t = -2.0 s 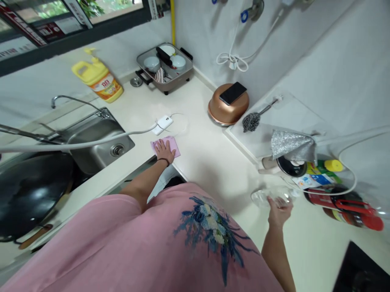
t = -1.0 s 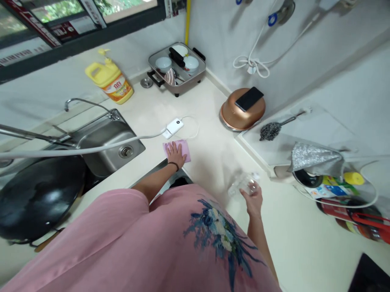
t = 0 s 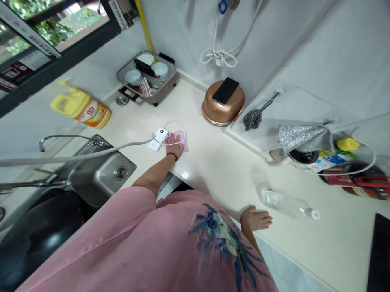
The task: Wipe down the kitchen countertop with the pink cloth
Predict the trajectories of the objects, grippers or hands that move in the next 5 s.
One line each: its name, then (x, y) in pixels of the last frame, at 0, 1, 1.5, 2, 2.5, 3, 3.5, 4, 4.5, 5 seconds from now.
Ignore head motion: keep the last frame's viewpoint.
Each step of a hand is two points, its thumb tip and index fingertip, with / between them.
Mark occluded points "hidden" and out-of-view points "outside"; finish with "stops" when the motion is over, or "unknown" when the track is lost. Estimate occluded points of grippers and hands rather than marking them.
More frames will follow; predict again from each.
pink cloth: (177, 142) (182, 126) (226, 153) (225, 150) (194, 131) (227, 181) (176, 149) (219, 185) (184, 166) (196, 156)
left hand: (184, 146)/(180, 137) (191, 128)/(185, 120) (231, 159)/(231, 149) (229, 156)/(231, 147) (220, 151)/(215, 143) (228, 192)/(235, 181) (182, 154)/(180, 143) (219, 199)/(226, 187) (189, 173)/(190, 161) (204, 161)/(201, 150)

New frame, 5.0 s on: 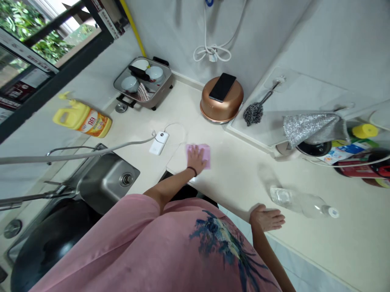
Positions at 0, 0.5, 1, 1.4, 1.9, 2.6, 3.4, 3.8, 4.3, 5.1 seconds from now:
pink cloth: (198, 157) (214, 158) (182, 130) (230, 150) (227, 146) (233, 151) (191, 142) (226, 172) (201, 166) (240, 198)
left hand: (207, 162)/(203, 151) (219, 166)/(221, 155) (192, 131)/(182, 124) (236, 156)/(236, 145) (232, 152)/(233, 141) (241, 157)/(239, 145) (198, 147)/(194, 137) (232, 181)/(234, 168) (205, 173)/(207, 161) (237, 210)/(247, 200)

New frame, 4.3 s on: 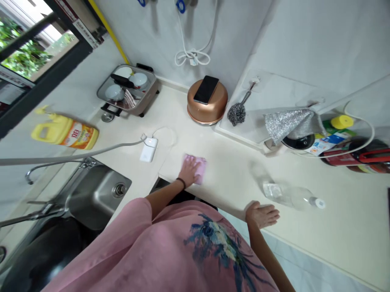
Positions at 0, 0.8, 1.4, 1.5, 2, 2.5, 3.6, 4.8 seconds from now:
pink cloth: (194, 169) (234, 197) (182, 145) (185, 143) (252, 167) (213, 143) (234, 170) (231, 186)
left hand: (199, 176)/(200, 163) (233, 210)/(241, 198) (190, 148)/(184, 139) (191, 145)/(184, 138) (256, 176)/(261, 164) (220, 148)/(219, 137) (239, 180)/(242, 168) (234, 198)/(240, 186)

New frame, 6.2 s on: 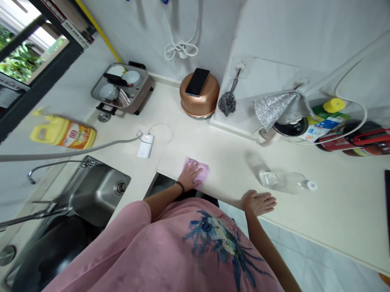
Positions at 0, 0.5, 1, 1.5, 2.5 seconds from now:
pink cloth: (196, 172) (180, 157) (213, 167) (174, 139) (202, 141)
left hand: (200, 182)/(201, 169) (187, 161)/(181, 150) (218, 177)/(221, 164) (181, 141)/(176, 134) (209, 146)/(204, 136)

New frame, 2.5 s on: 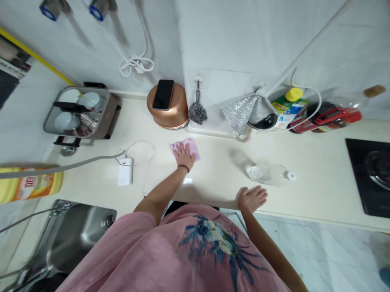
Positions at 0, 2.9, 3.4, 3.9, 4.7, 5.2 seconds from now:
pink cloth: (185, 150) (169, 166) (169, 165) (171, 165) (200, 151) (159, 149)
left hand: (193, 154)/(186, 145) (176, 171)/(175, 160) (176, 171)/(175, 160) (177, 171)/(175, 160) (207, 157)/(205, 146) (170, 153)/(165, 147)

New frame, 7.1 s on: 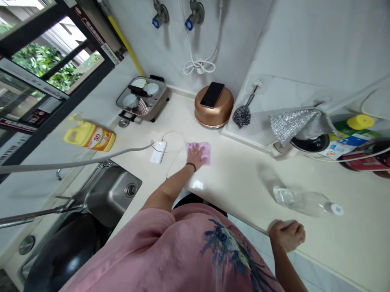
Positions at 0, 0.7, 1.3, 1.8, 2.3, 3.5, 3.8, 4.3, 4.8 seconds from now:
pink cloth: (199, 153) (209, 149) (192, 147) (235, 187) (179, 167) (220, 147) (238, 154) (251, 168) (196, 147)
left hand: (206, 159)/(204, 149) (217, 156)/(214, 145) (198, 151)/(193, 142) (237, 199)/(243, 186) (187, 172)/(184, 161) (229, 154)/(226, 143) (244, 160)/(240, 149) (257, 178)/(259, 165) (202, 152)/(197, 143)

